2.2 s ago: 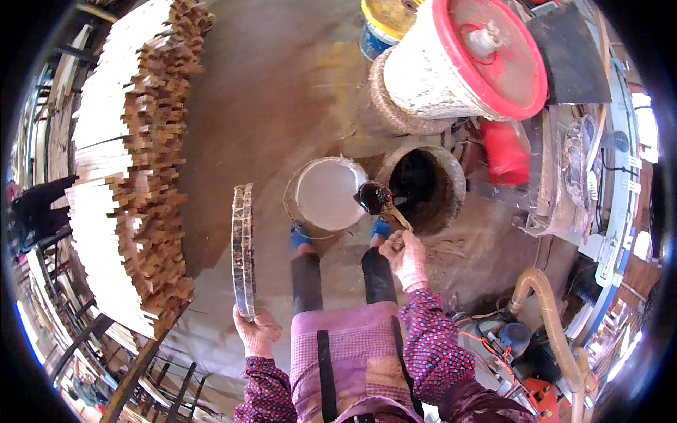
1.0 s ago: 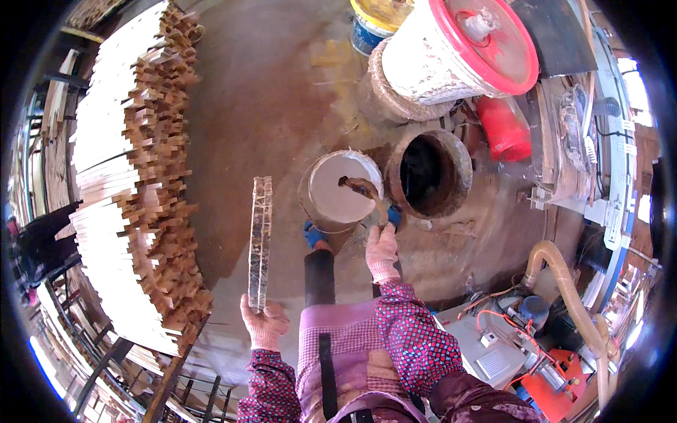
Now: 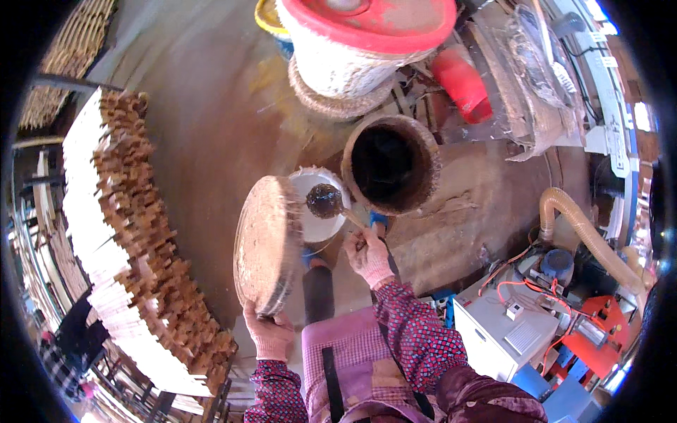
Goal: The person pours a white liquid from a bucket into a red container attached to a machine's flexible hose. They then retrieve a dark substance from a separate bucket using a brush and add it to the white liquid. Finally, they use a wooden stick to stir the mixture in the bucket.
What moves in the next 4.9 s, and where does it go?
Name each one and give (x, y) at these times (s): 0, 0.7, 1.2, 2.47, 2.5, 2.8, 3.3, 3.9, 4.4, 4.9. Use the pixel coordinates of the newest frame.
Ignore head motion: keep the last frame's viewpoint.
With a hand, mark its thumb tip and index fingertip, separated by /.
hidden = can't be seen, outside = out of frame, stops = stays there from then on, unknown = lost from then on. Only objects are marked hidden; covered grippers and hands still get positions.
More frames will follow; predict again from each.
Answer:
round crusty brown bucket lid: (267, 246) (394, 162) stops
long wooden stirring stick: (538, 13) (538, 13) (538, 13) outside outside outside hidden (318, 282) (347, 281) (354, 287)
white glue-coated brush: (567, 90) (567, 90) (567, 90) (561, 101) (564, 102) (574, 116) (581, 116) hidden hidden hidden
left hand: (250, 300)/(264, 294) (364, 195)/(360, 192) (366, 240)/(354, 246) unknown
right hand: (367, 228)/(363, 233) (403, 228)/(407, 223) (430, 210)/(429, 210) (558, 129)/(559, 128) (558, 127)/(558, 128) (554, 128)/(551, 137) (543, 157)/(531, 149) (296, 306)/(295, 303) (333, 258)/(336, 249) (334, 264)/(337, 260)

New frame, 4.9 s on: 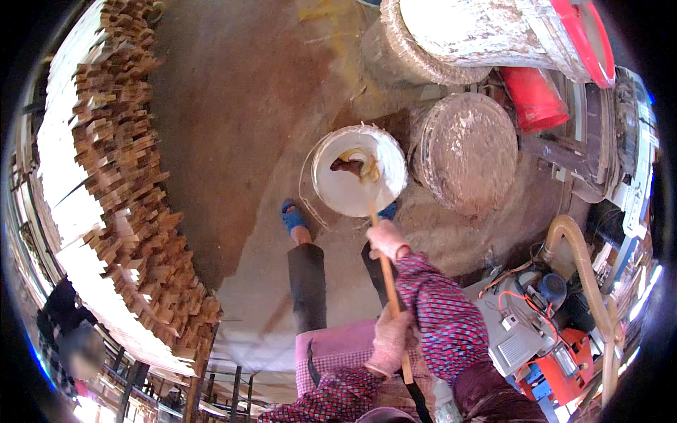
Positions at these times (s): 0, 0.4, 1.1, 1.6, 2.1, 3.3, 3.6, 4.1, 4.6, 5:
long wooden stirring stick: (387, 277) (383, 286) (379, 290) (394, 279) (374, 295) (384, 288) (374, 294) (393, 282) (391, 281) (382, 293)
left hand: (417, 315)/(412, 306) (415, 310)/(410, 308) (416, 325)/(406, 313) (414, 322)/(409, 317) (408, 326)/(402, 318) (419, 331)/(407, 318) (412, 331)/(400, 322) (418, 322)/(411, 307) (411, 326)/(406, 315) (409, 337)/(400, 329)
right hand: (370, 247)/(373, 241) (367, 225)/(367, 230) (353, 237)/(354, 238) (371, 232)/(371, 233) (354, 243)/(359, 245) (358, 234)/(358, 235) (350, 240)/(352, 244) (366, 221)/(370, 225) (369, 233)/(372, 236) (364, 245)/(368, 248)

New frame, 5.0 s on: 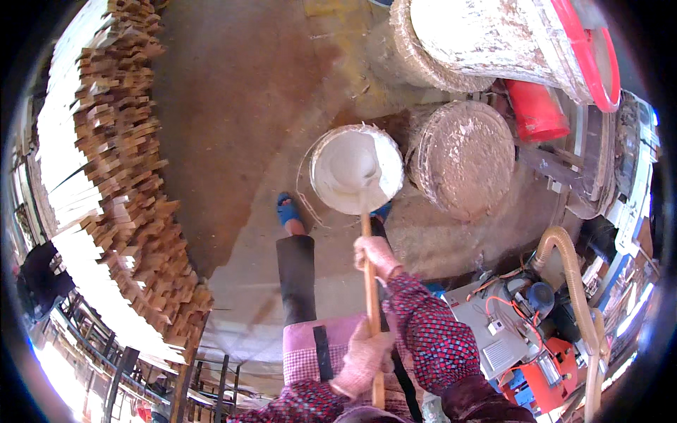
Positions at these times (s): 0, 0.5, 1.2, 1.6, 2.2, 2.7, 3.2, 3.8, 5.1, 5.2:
long wooden stirring stick: (371, 291) (354, 299) (367, 290) (362, 291) (383, 279) (391, 292) (367, 299) (394, 267) (391, 263) (372, 282)
left hand: (395, 337)/(387, 328) (383, 340)/(374, 328) (387, 330)/(380, 321) (387, 317)/(382, 305) (410, 321)/(397, 305) (413, 340)/(404, 328) (395, 331)/(386, 321) (415, 304)/(405, 291) (407, 301)/(404, 292) (391, 306)/(390, 298)
right hand: (356, 242)/(360, 246) (340, 237)/(341, 236) (352, 237)/(357, 240) (345, 231)/(345, 238) (354, 221)/(360, 224) (369, 239)/(374, 240) (349, 236)/(353, 240) (360, 211)/(364, 216) (364, 213)/(365, 218) (351, 225)/(353, 230)

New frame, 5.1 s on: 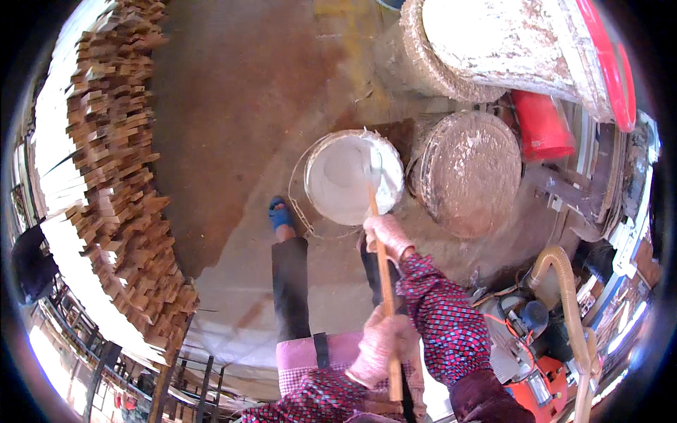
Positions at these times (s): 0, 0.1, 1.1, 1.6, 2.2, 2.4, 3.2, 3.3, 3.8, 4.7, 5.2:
long wooden stirring stick: (385, 280) (364, 299) (387, 296) (393, 284) (370, 292) (373, 298) (364, 305) (386, 288) (380, 271) (372, 272) (375, 301)
left hand: (400, 322)/(397, 312) (383, 327)/(382, 318) (415, 337)/(409, 323) (423, 329)/(415, 315) (389, 328)/(385, 325) (403, 327)/(400, 332) (396, 332)/(391, 327) (413, 321)/(409, 313) (403, 316)/(408, 318) (399, 315)/(400, 317) (418, 346)/(417, 350)
right hand: (360, 225)/(361, 231) (346, 236)/(347, 242) (356, 222)/(358, 230) (368, 221)/(371, 228) (355, 236)/(355, 241) (341, 229)/(342, 235) (335, 236)/(337, 242) (347, 219)/(351, 226) (356, 223)/(360, 226) (351, 231)/(357, 231) (344, 270)/(351, 272)

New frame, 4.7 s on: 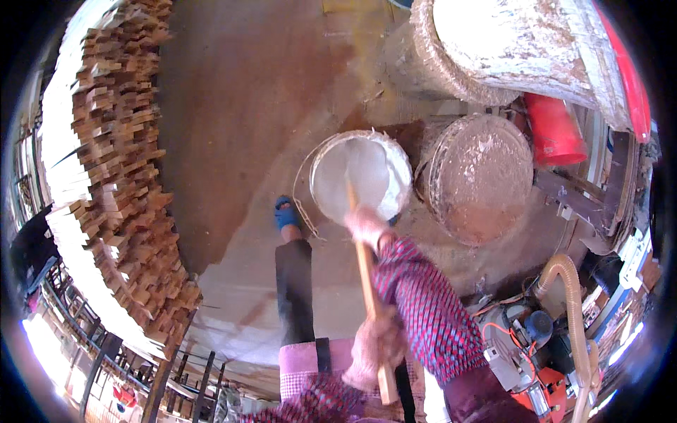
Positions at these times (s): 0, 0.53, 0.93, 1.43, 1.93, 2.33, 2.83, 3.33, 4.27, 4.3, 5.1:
long wooden stirring stick: (367, 280) (370, 310) (374, 310) (388, 315) (373, 303) (377, 323) (395, 309) (374, 310) (401, 289) (412, 287) (381, 305)
left hand: (392, 325)/(394, 326) (412, 356)/(410, 361) (409, 359)/(410, 359) (431, 373)/(429, 371) (386, 352)/(382, 350) (418, 390)/(417, 373) (437, 361)/(434, 363) (427, 354)/(424, 360) (444, 328)/(438, 338) (442, 319)/(437, 329) (415, 325)/(410, 337)
right hand: (348, 238)/(353, 238) (340, 278)/(347, 279) (351, 280)/(356, 273) (356, 269)/(363, 273) (357, 241)/(360, 248) (343, 275)/(353, 282) (359, 256)/(364, 263) (338, 259)/(345, 266) (356, 242)/(362, 254) (360, 235)/(365, 246) (348, 239)/(354, 239)

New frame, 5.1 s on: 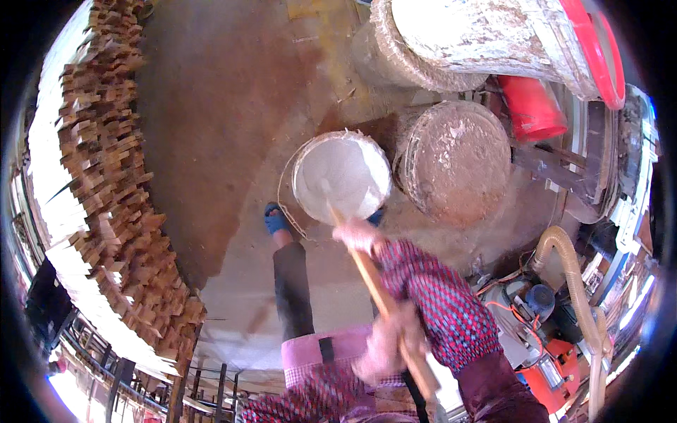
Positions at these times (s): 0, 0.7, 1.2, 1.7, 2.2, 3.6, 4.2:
long wooden stirring stick: (379, 294) (349, 296) (325, 329) (336, 331) (345, 348) (329, 343) (345, 358)
left hand: (411, 311)/(408, 323) (374, 351)/(378, 351) (340, 316)/(345, 315) (351, 322)/(350, 319) (365, 323)/(362, 327) (352, 313)/(355, 314) (357, 333)/(360, 325)
right hand: (342, 233)/(347, 233) (331, 238)/(334, 242) (323, 268)/(321, 275) (448, 280)/(444, 274) (473, 299)/(470, 295) (494, 270)/(486, 274) (607, 184)/(602, 188)

